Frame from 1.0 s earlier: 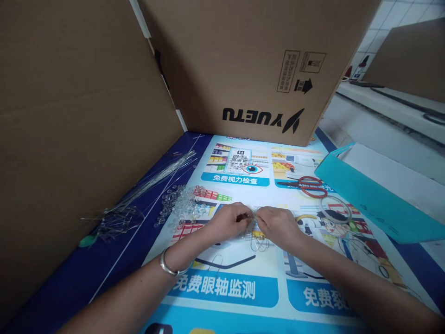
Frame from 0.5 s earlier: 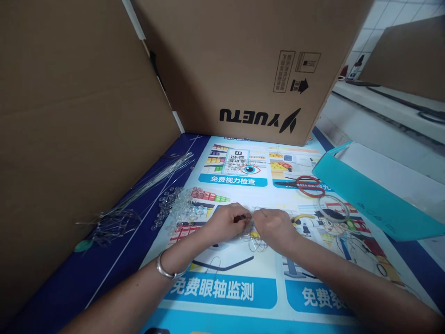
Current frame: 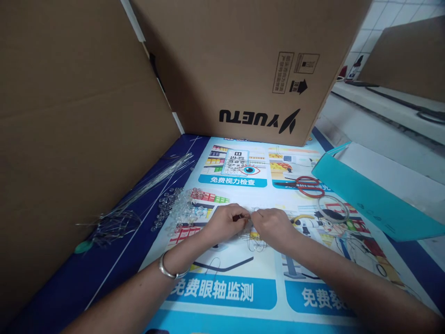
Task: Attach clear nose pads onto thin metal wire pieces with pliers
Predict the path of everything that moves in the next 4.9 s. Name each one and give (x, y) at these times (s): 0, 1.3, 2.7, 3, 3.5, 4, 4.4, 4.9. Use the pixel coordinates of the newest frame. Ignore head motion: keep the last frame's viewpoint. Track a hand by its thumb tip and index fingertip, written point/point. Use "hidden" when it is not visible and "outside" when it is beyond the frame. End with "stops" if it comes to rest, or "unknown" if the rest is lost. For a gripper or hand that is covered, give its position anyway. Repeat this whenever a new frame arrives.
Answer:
left hand: (241, 221)/(251, 221) (245, 220)/(249, 223) (244, 221)/(250, 219) (248, 221)/(249, 224) (250, 220)/(247, 226) (249, 220)/(251, 222) (248, 218)/(248, 218) (252, 222)/(251, 224)
right hand: (259, 220)/(258, 223) (257, 227)/(253, 221) (258, 220)/(254, 219) (254, 221)/(254, 220) (255, 221)/(255, 221) (266, 217)/(263, 215) (299, 235)/(293, 215) (301, 233)/(298, 227)

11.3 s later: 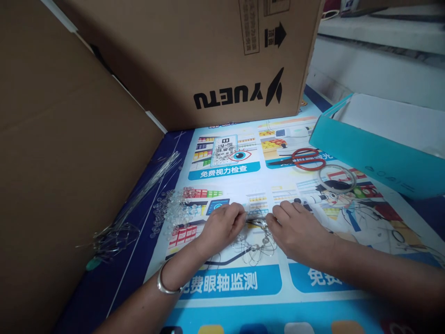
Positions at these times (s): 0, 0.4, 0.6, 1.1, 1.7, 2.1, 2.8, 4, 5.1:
left hand: (244, 216)/(242, 216) (243, 216)/(241, 216) (243, 218)/(241, 218) (240, 221)/(245, 222) (241, 222)/(248, 222) (244, 221)/(248, 219) (247, 220)/(245, 218) (246, 220)/(245, 219) (247, 228)/(251, 223)
right hand: (276, 227)/(270, 220) (275, 226)/(275, 222) (276, 225)/(276, 221) (281, 230)/(279, 225) (286, 229)/(282, 224) (282, 227)/(280, 224) (276, 230)/(277, 224) stops

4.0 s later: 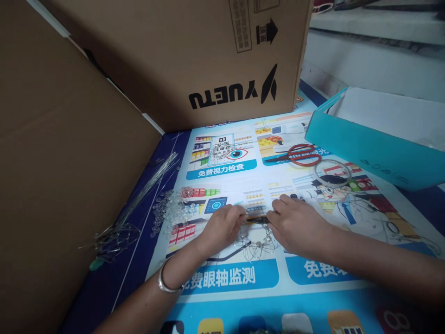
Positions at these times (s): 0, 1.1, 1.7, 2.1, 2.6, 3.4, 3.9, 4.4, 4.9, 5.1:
yellow-handled pliers: (265, 220) (264, 220) (264, 221) (263, 222) (268, 224) stops
left hand: (243, 216)/(243, 216) (244, 224)/(248, 219) (244, 216)/(246, 221) (245, 216)/(246, 220) (248, 224)/(250, 225) stops
right hand: (271, 225)/(274, 223) (274, 224)/(274, 221) (274, 224)/(272, 218) (275, 227)/(270, 221) (277, 230)/(279, 227) (280, 228)/(282, 224) stops

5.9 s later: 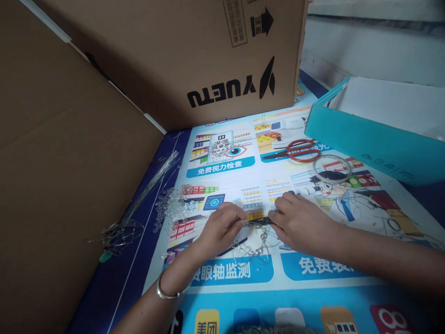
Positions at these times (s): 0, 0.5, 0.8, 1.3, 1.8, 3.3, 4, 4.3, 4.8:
right hand: (274, 224)/(275, 220) (277, 228)/(277, 223) (279, 230)/(274, 226) (279, 231)/(274, 227) (280, 223)/(278, 217) (272, 233)/(273, 226) stops

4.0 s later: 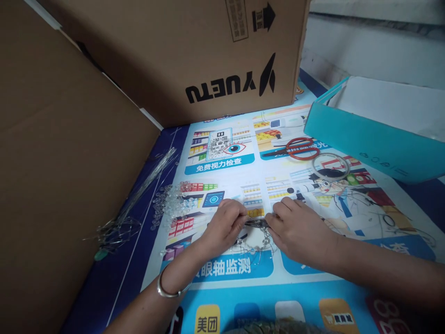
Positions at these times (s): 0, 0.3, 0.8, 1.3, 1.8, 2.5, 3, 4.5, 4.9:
left hand: (245, 217)/(245, 221) (246, 218)/(246, 222) (245, 218)/(245, 223) (246, 220)/(246, 223) (249, 219)/(249, 224) (237, 231)/(244, 224) (245, 227)/(248, 223) stops

